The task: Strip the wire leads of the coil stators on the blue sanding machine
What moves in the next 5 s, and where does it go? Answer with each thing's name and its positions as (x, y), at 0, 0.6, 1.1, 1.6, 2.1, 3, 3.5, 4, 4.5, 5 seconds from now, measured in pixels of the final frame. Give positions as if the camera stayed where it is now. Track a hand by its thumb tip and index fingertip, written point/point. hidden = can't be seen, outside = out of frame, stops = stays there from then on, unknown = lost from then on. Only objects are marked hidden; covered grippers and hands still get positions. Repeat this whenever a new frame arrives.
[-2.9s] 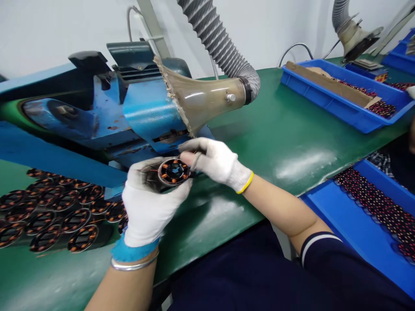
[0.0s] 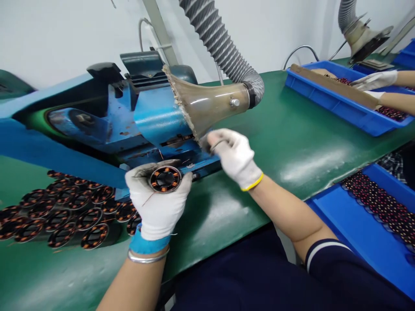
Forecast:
black coil stator with copper windings: (165, 179) (175, 158) (177, 168) (68, 272) outside hidden hidden hidden hidden hidden
black coil stator with copper windings: (64, 236) (64, 236) (64, 236) hidden hidden (161, 217) (177, 185) (177, 153) (178, 152) (181, 173)
left hand: (188, 170)/(158, 167) (180, 160)/(163, 152) (189, 170)/(164, 156) (52, 283)/(78, 254) (50, 256)/outside (167, 230)/(166, 221) (178, 198)/(172, 187) (185, 157)/(169, 147) (185, 157)/(167, 145) (200, 176)/(176, 162)
right hand: (190, 138)/(202, 147) (152, 170)/(167, 154) (157, 190)/(168, 153) (166, 209)/(166, 175) (176, 192)/(173, 173) (161, 225)/(162, 209) (156, 214)/(167, 172) (152, 168)/(168, 150) (156, 160)/(166, 145) (174, 189)/(170, 162)

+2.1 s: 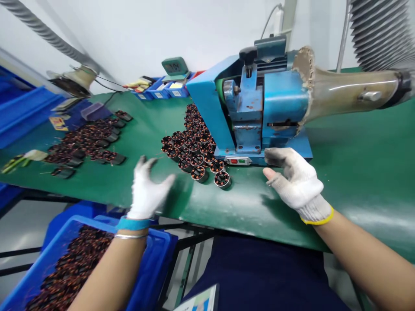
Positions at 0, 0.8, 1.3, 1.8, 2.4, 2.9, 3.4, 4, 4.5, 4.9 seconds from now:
black coil stator with copper windings: hidden (251, 185) (268, 165) (275, 138) (276, 137) (275, 156) (255, 151) (272, 142) (275, 142) (276, 146)
left hand: (172, 172)/(157, 160) (241, 197)/(245, 190) (257, 176)/(255, 165) (275, 144)/(262, 130) (273, 144)/(261, 128) (281, 166)/(263, 145) (267, 151)/(246, 137) (278, 145)/(261, 134) (280, 146)/(262, 134) (281, 149)/(260, 138)
right hand: (259, 171)/(261, 154) (246, 191)/(249, 179) (244, 180)/(256, 151) (250, 143)/(261, 133) (258, 137)/(263, 128) (260, 168)/(264, 144) (275, 137)/(284, 143) (262, 138)/(263, 136) (271, 137)/(266, 136) (266, 142)/(270, 138)

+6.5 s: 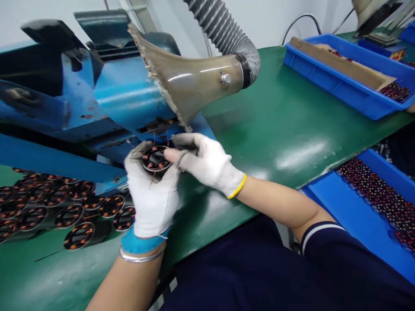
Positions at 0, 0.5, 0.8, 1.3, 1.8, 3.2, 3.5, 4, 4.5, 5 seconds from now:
black coil stator with copper windings: (156, 160) (160, 142) (164, 140) (168, 142) (157, 142) (3, 284) outside outside hidden hidden
black coil stator with copper windings: (83, 235) (83, 235) (83, 235) (83, 235) (83, 235) (83, 235) (83, 235) (54, 260) (170, 159) (166, 139)
left hand: (178, 162)/(149, 145) (172, 140)/(154, 138) (180, 138)/(162, 137) (184, 140)/(164, 139) (177, 138)/(151, 141) (23, 266)/(23, 259) outside (93, 238)/(80, 231) (183, 165)/(169, 151) (176, 139)/(172, 140)
right hand: (141, 158)/(169, 143) (131, 152)/(155, 135) (147, 142)/(165, 133) (147, 148)/(167, 133) (139, 149)/(160, 136) (165, 190)/(159, 172) (165, 186)/(156, 169) (156, 230)/(133, 198) (163, 179)/(163, 142) (148, 159)/(161, 127)

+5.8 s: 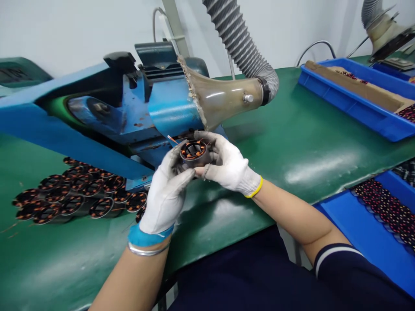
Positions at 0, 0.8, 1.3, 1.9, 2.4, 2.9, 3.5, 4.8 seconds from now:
black coil stator with copper windings: (195, 154) (185, 154) (181, 148) (176, 152) (186, 150) (180, 146) (181, 153) (187, 146)
left hand: (200, 167)/(188, 144) (200, 153)/(185, 147) (198, 148)/(186, 141) (197, 147)/(178, 147) (205, 145)/(186, 145) (202, 142)/(182, 142) (196, 149)/(172, 154) (202, 144)/(174, 148)
right hand: (184, 182)/(186, 139) (171, 161)/(181, 147) (172, 156)/(179, 141) (172, 150)/(177, 141) (185, 137)/(188, 139) unknown

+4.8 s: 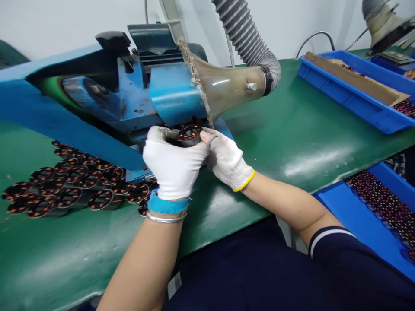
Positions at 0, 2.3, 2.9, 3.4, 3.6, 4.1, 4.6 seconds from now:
black coil stator with copper windings: (189, 136) outside hidden hidden hidden hidden hidden
black coil stator with copper windings: hidden (13, 222) (202, 150) (196, 142) (196, 141) (198, 153) (195, 163)
left hand: (205, 134)/(176, 137) (57, 208)/(39, 210) (208, 168)/(196, 140) (202, 154)/(191, 133) (202, 153)/(189, 132) (209, 174)/(192, 143) (208, 169)/(188, 151)
right hand: (185, 127)/(192, 130) (185, 197)/(179, 177) (178, 169)/(195, 137) (166, 158)/(185, 128) (164, 157)/(186, 127) (183, 178)/(181, 140) (185, 164)/(185, 152)

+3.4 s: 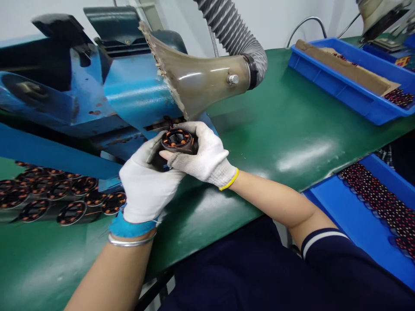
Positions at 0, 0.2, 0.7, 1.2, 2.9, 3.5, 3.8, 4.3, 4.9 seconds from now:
black coil stator with copper windings: (178, 143) (177, 142) (178, 156) (176, 166) (171, 138) (176, 140) (184, 158) (166, 145) (164, 136)
left hand: (185, 156)/(170, 133) (184, 155)/(169, 132) (191, 178)/(173, 144) (192, 173)/(168, 154) (180, 136)/(169, 131) (189, 140)/(172, 131) (204, 156)/(177, 145) (189, 145)/(164, 136) (178, 141)/(161, 132)
right hand: (142, 163)/(165, 128) (140, 162)/(166, 127) (163, 184)/(159, 142) (164, 169)/(165, 155) (140, 150)/(162, 141) (152, 152)/(168, 134) (161, 137)/(183, 138) (147, 163)/(165, 144) (140, 147)/(161, 137)

